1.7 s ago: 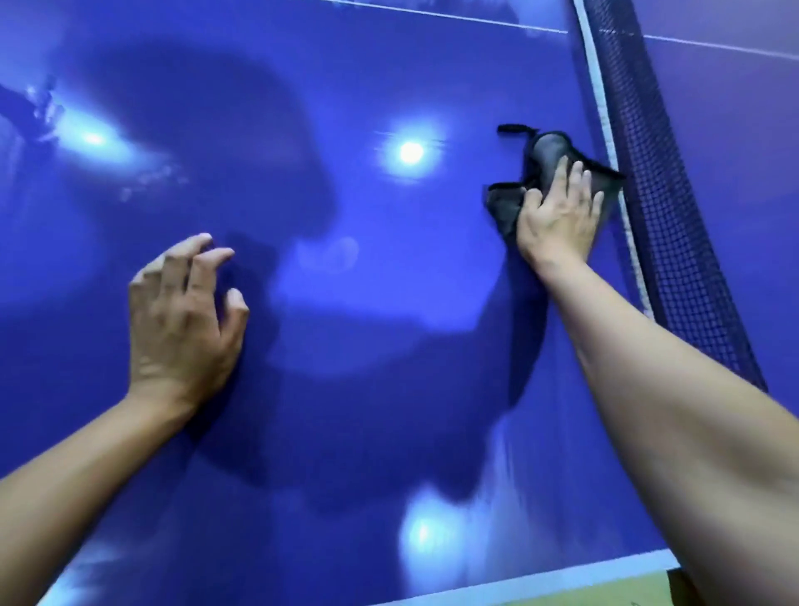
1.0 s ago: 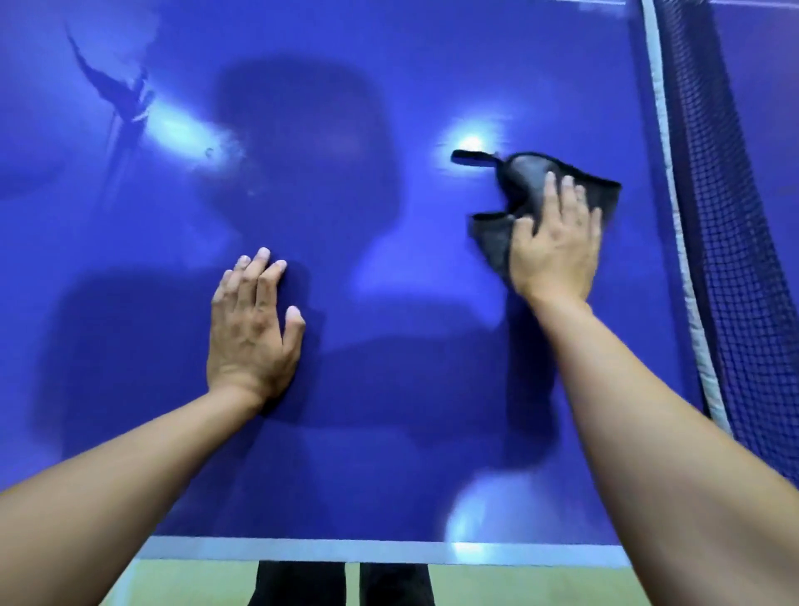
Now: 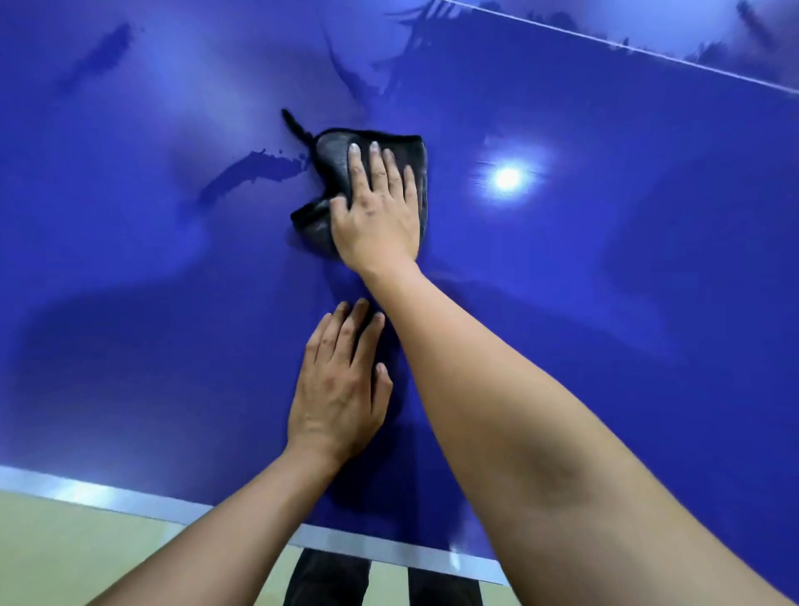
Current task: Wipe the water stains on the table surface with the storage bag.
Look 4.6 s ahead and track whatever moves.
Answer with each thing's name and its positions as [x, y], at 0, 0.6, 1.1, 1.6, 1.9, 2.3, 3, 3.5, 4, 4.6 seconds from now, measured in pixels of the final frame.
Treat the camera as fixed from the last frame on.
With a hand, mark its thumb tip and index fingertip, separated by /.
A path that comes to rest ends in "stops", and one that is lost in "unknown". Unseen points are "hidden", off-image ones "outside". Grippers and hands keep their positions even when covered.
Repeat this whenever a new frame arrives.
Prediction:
dark gray cloth storage bag: [366, 190] [722, 304] [358, 265] [761, 394] [758, 390] [705, 406] [685, 525] [615, 533] [728, 500] [423, 383]
left hand: [373, 361]/[370, 314] [376, 362]/[370, 316] [350, 410]/[345, 383] [529, 467]/[518, 413] [533, 466]/[523, 414] [527, 465]/[522, 415] [529, 462]/[517, 412] [513, 470]/[506, 412] [262, 435]/[252, 382] [240, 430]/[240, 376]
right hand: [341, 199]/[359, 151] [704, 299]/[754, 295] [335, 283]/[337, 229] [747, 405]/[763, 356] [727, 388]/[774, 358] [688, 422]/[700, 368] [678, 548]/[684, 484] [582, 549]/[619, 490] [710, 509]/[760, 481] [408, 403]/[428, 343]

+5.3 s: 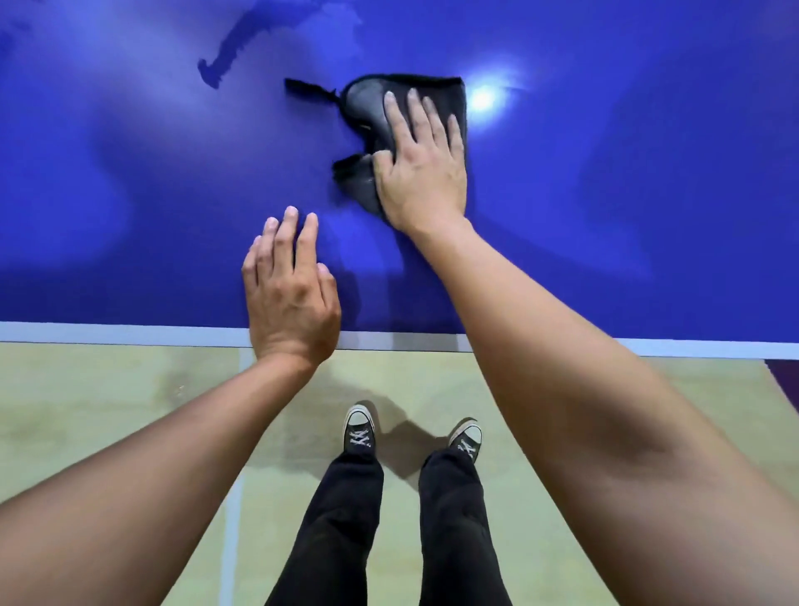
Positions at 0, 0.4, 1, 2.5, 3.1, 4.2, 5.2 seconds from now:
dark gray cloth storage bag: [404, 141] [656, 244] [648, 290] [347, 124] outside [282, 42] [203, 230]
left hand: [314, 266]/[302, 221] [313, 264]/[300, 220] [314, 259]/[301, 218] [176, 57]/[181, 33] outside [168, 14]/outside [91, 198]/[104, 161]
right hand: [383, 155]/[394, 100] [633, 251]/[682, 224] [632, 305]/[663, 261] [326, 138]/[339, 77] outside [260, 54]/outside [179, 243]/[175, 172]

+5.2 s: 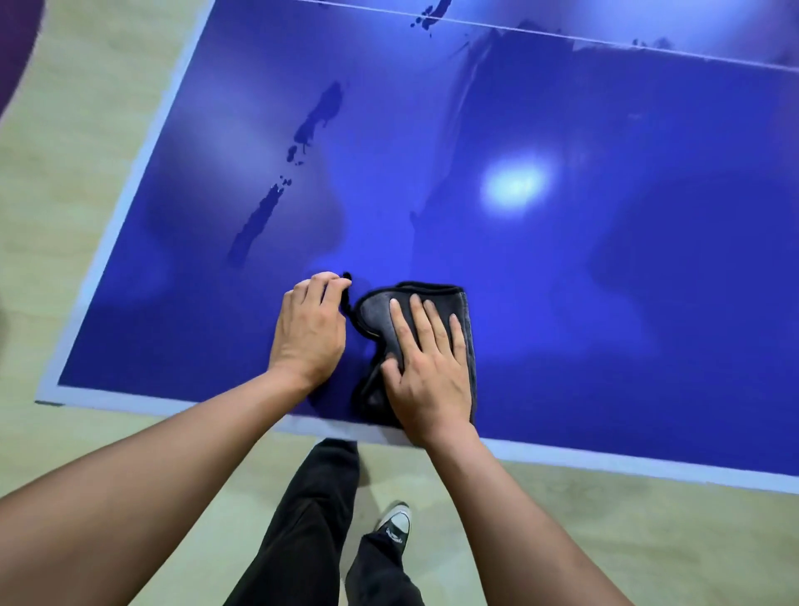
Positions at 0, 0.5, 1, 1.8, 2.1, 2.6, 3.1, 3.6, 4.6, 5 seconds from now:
dark gray cloth storage bag: [417, 350] [448, 163] [479, 58] [449, 118] [420, 208] [357, 393] [348, 312] [401, 89] [327, 132] [270, 317]
left hand: [329, 315]/[339, 287] [371, 156]/[373, 131] [380, 137]/[379, 103] [377, 129]/[373, 113] [350, 192]/[347, 180] [270, 375]/[279, 336] [265, 226]/[268, 208] [260, 134]/[262, 106] [252, 131]/[247, 103] [188, 239]/[191, 209]
right hand: [396, 358]/[402, 303] [429, 165]/[446, 128] [462, 56]/[480, 28] [430, 121]/[445, 86] [399, 217]/[412, 173] [333, 411]/[346, 353] [324, 326]/[336, 267] [379, 84]/[406, 53] [304, 136]/[316, 100] [247, 326]/[260, 271]

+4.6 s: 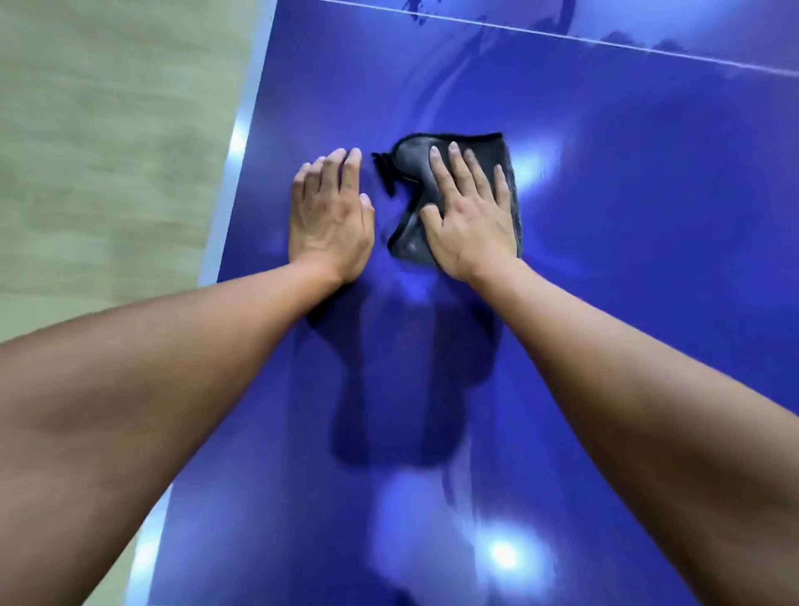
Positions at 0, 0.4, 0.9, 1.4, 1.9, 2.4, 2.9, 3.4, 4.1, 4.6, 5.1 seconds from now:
dark gray cloth storage bag: [457, 197] [426, 470] [402, 506] [433, 200] [472, 54] [425, 91] [337, 340] [279, 535] [337, 152] [359, 12] [289, 93]
left hand: [359, 198]/[346, 157] [291, 354]/[289, 310] [257, 413]/[260, 372] [293, 182]/[290, 145] [294, 164]/[293, 120] [297, 165]/[295, 124] [230, 270]/[241, 233] [165, 445]/[192, 394] [235, 170]/[247, 145] [246, 169]/[255, 142] [220, 175]/[231, 150]
right hand: [430, 206]/[438, 152] [395, 484]/[407, 407] [369, 519]/[376, 438] [409, 198]/[429, 147] [448, 49]/[473, 15] [399, 95]/[418, 52] [305, 350]/[325, 285] [243, 547]/[259, 469] [307, 147]/[333, 99] [331, 12]/outside [265, 99]/[258, 53]

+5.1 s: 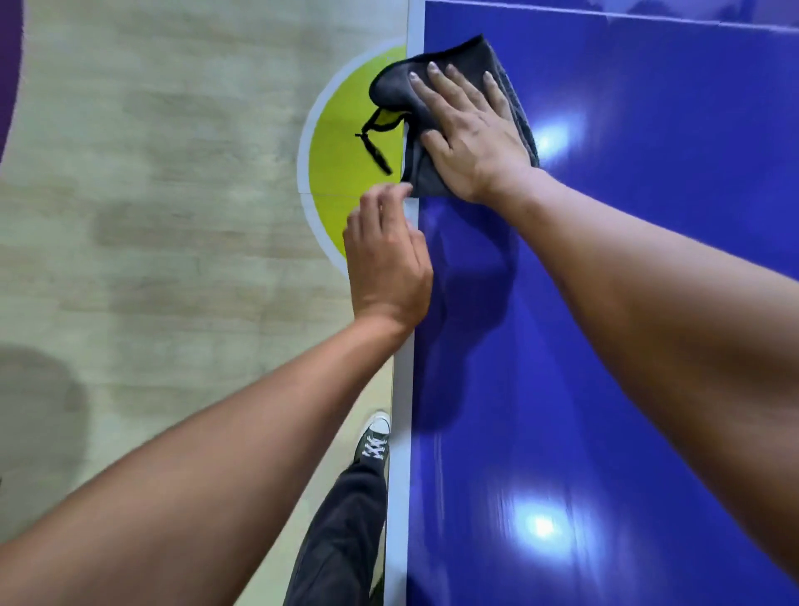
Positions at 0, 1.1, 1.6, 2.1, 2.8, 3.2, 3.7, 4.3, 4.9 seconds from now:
dark gray cloth storage bag: [456, 119] outside [688, 605] outside outside [747, 85] outside outside [792, 226]
left hand: [406, 227]/[406, 194] outside/[427, 597] [549, 584]/[533, 521] [696, 443]/[677, 399] [774, 259]/[756, 220] [776, 260]/[759, 219] [774, 256]/[758, 218] [766, 259]/[755, 223] [755, 441]/[732, 391]
right hand: [432, 129]/[419, 74] outside/[656, 561] [654, 597]/[692, 539] [785, 436]/outside outside [739, 96]/[730, 51] outside outside [778, 246]/[769, 191]

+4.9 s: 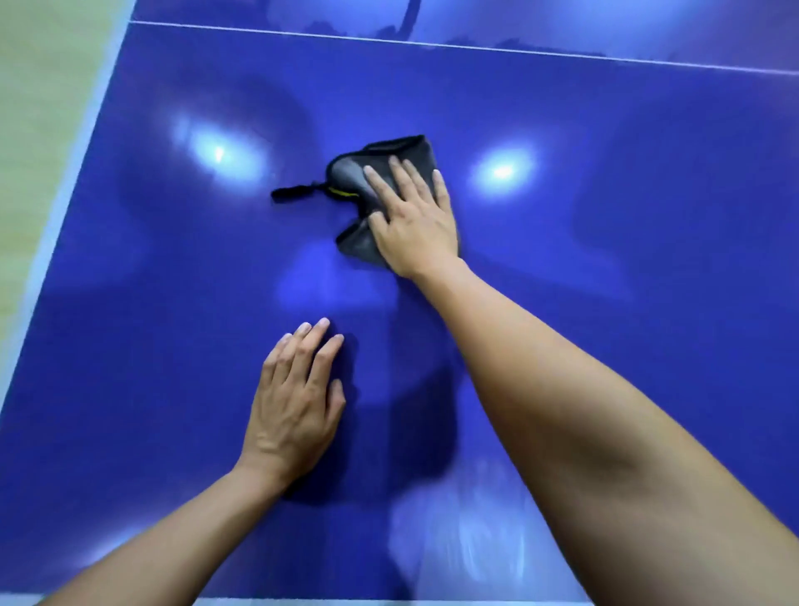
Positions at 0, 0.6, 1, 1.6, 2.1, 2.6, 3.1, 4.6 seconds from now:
dark gray cloth storage bag: [397, 200] [413, 245] [499, 285] [350, 351] [636, 475] [419, 538] [504, 515] [70, 329]
left hand: [330, 378]/[331, 339] [324, 378]/[329, 338] [319, 374]/[327, 337] [261, 517]/[264, 474] [248, 562]/[246, 514] [240, 566]/[248, 513] [167, 564]/[187, 506] outside
right hand: [379, 216]/[375, 171] [389, 265]/[395, 214] [486, 302]/[490, 251] [326, 376]/[334, 314] [614, 485]/[649, 432] [405, 565]/[407, 500] [473, 512]/[519, 474] [49, 355]/[45, 298]

